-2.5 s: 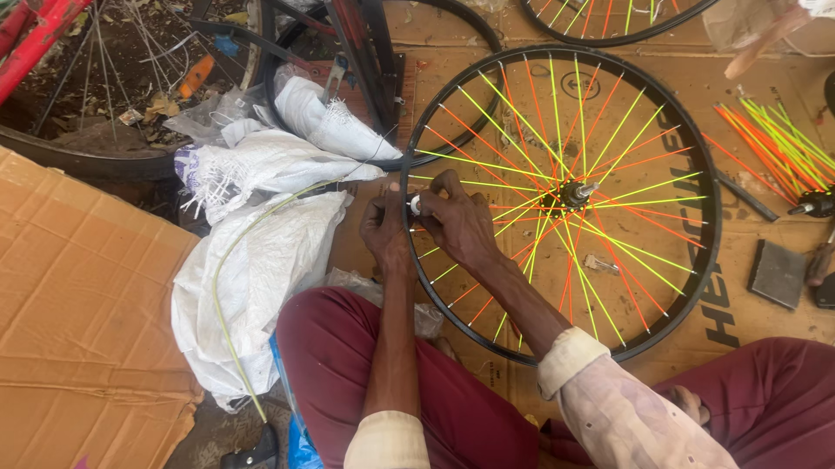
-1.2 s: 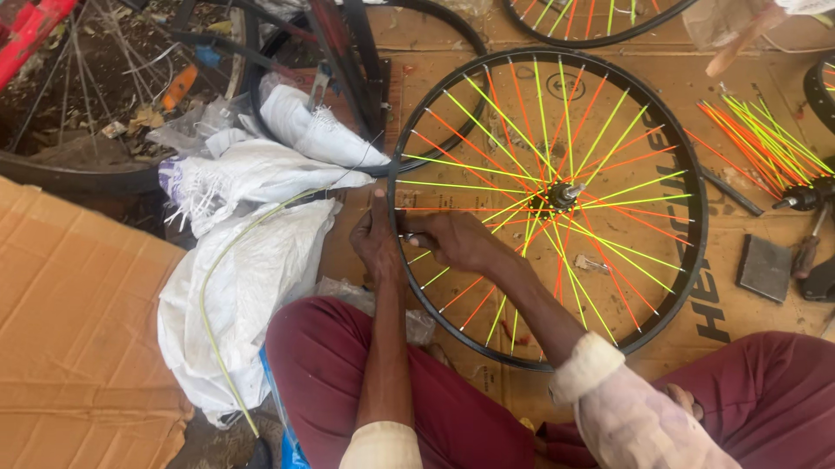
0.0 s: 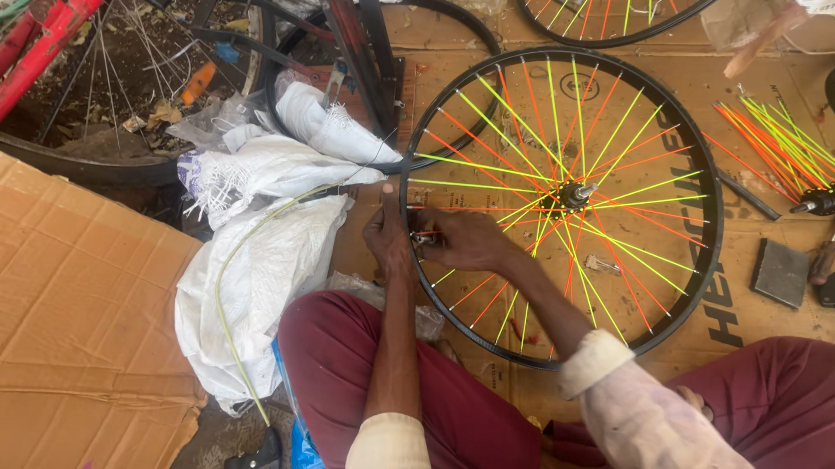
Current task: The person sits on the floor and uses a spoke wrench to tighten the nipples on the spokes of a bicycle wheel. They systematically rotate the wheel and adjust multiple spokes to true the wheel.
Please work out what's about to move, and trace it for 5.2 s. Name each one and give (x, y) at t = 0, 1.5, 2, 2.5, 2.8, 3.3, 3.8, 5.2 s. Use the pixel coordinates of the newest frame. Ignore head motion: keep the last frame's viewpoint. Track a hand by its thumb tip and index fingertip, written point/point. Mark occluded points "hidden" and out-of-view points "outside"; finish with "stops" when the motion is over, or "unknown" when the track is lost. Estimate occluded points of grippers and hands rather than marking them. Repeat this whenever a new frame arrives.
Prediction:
round silver spoke wrench: (423, 237) (423, 231) (424, 233) (421, 230) (436, 254) (430, 253) stops
right hand: (423, 252)/(424, 229) (421, 244)/(421, 225) (420, 242)/(430, 230) (422, 247)/(430, 231) (441, 265)/(430, 243) (433, 249)/(435, 242) (439, 262)/(443, 241) (433, 270)/(438, 250)

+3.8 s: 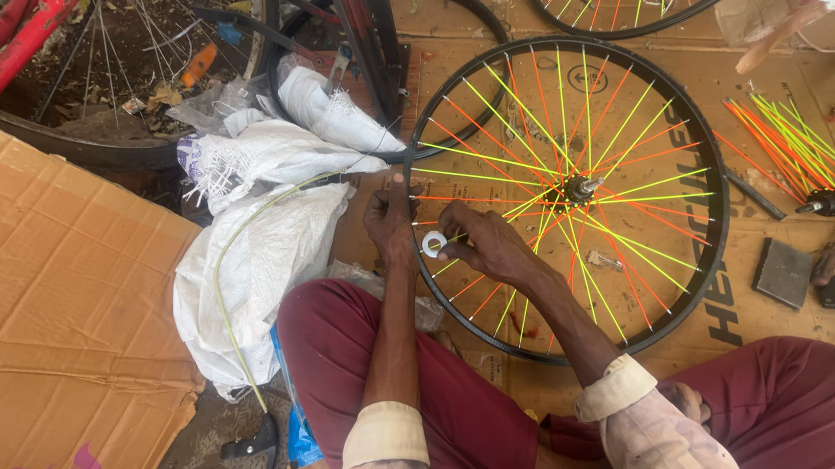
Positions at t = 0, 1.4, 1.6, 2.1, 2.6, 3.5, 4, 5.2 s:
round silver spoke wrench: (434, 244) (429, 245) (429, 248) (431, 248) (429, 244) (430, 245) (435, 200) (420, 211)
right hand: (440, 253)/(445, 232) (433, 262)/(440, 242) (435, 253)/(433, 231) (435, 253)/(434, 230) (434, 263)/(440, 252) (430, 265)/(434, 251) (438, 218)/(430, 191) (417, 228)/(416, 199)

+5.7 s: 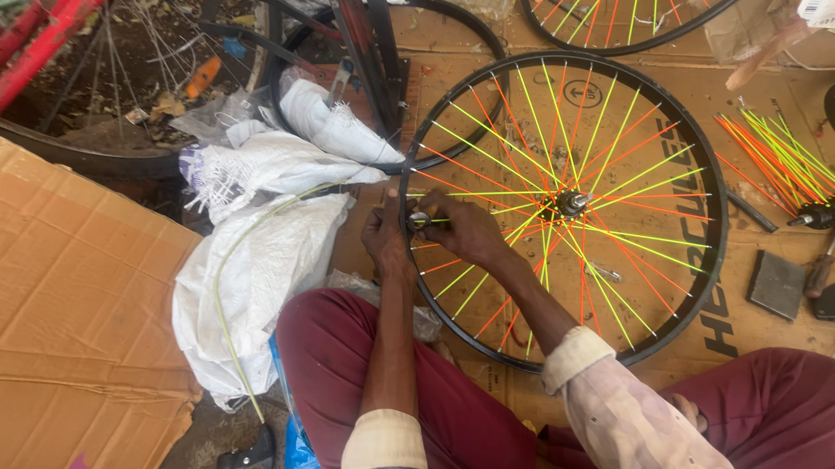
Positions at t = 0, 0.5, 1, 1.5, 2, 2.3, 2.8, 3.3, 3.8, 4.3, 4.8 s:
round silver spoke wrench: (419, 219) (421, 224) (419, 221) (420, 222) (420, 221) (421, 222) (421, 220) (420, 221) (420, 221) (418, 223) (425, 250)
right hand: (414, 234)/(417, 210) (418, 237)/(424, 216) (420, 241)/(425, 218) (418, 236)/(422, 218) (419, 233)/(429, 219) (422, 228)/(425, 213) (420, 228)/(429, 214) (418, 235)/(427, 223) (422, 219)/(428, 213) (420, 236)/(423, 227) (433, 259)/(423, 237)

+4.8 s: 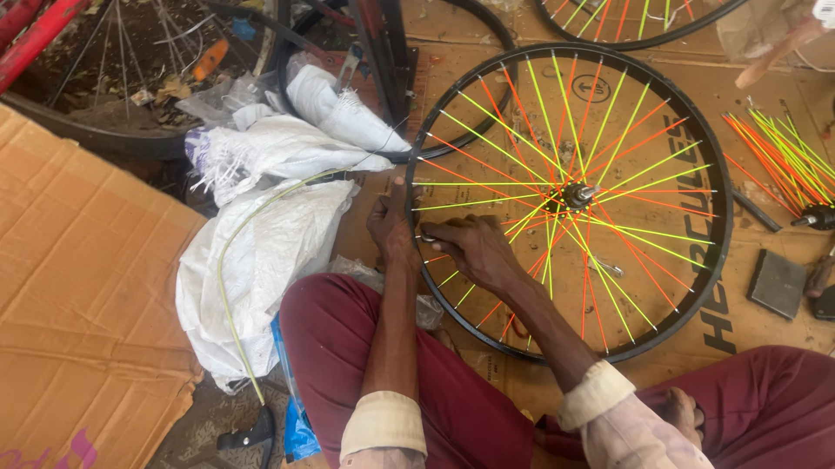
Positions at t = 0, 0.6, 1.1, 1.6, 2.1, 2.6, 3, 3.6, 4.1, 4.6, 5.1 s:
left hand: (399, 180)/(403, 200) (390, 181)/(391, 208) (386, 181)/(387, 208) (385, 182)/(384, 210) (386, 182)/(388, 209) (386, 181)/(388, 207) (385, 182)/(388, 207) (395, 182)/(403, 197) stops
right hand: (436, 249)/(427, 227) (425, 247)/(437, 223) (418, 246)/(426, 231) (420, 252)/(426, 240) (412, 245)/(421, 232) (421, 255)/(422, 239) (407, 237)/(422, 239) (422, 222)/(435, 228) (433, 250)/(428, 240) (422, 226)/(437, 230) (437, 248)/(435, 229)

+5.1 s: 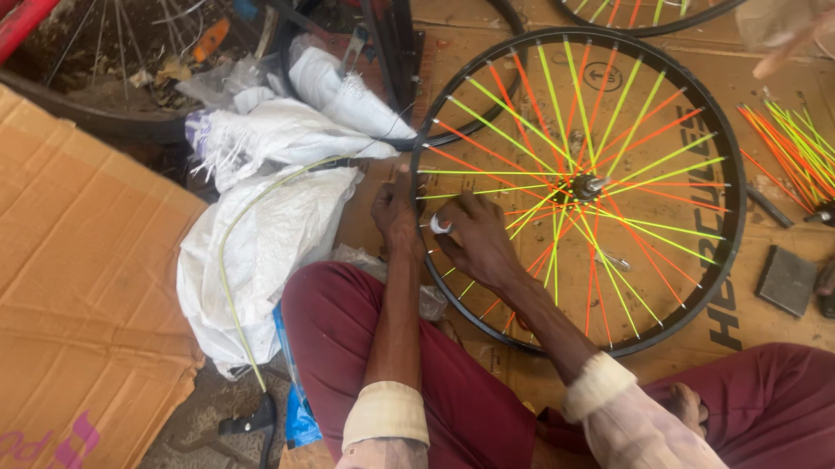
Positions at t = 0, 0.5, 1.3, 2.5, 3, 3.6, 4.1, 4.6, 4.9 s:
round silver spoke wrench: (441, 224) (435, 249) (426, 197) (430, 185) stops
right hand: (441, 238)/(439, 219) (442, 252)/(445, 238) (425, 211)/(429, 187) (431, 195)/(443, 182) (426, 196)/(438, 180) (431, 194)/(442, 179) (430, 195)/(439, 178) (430, 194)/(442, 184) (424, 203)/(437, 185)

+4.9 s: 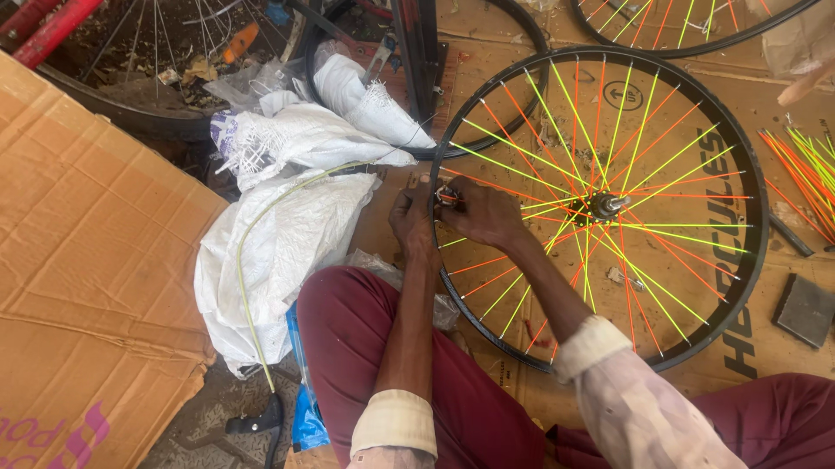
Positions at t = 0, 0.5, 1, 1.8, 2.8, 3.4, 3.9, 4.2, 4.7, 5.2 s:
round silver spoke wrench: (446, 195) (468, 200) (448, 218) (448, 220) (449, 217) (448, 218) (446, 218) (450, 214) (457, 214) (448, 218)
right hand: (439, 211)/(452, 195) (460, 214)/(467, 193) (453, 226)/(463, 212) (448, 227)/(457, 209) (445, 236)/(454, 214) (447, 232)/(453, 208) (450, 220)/(457, 204) (445, 234)/(453, 214) stops

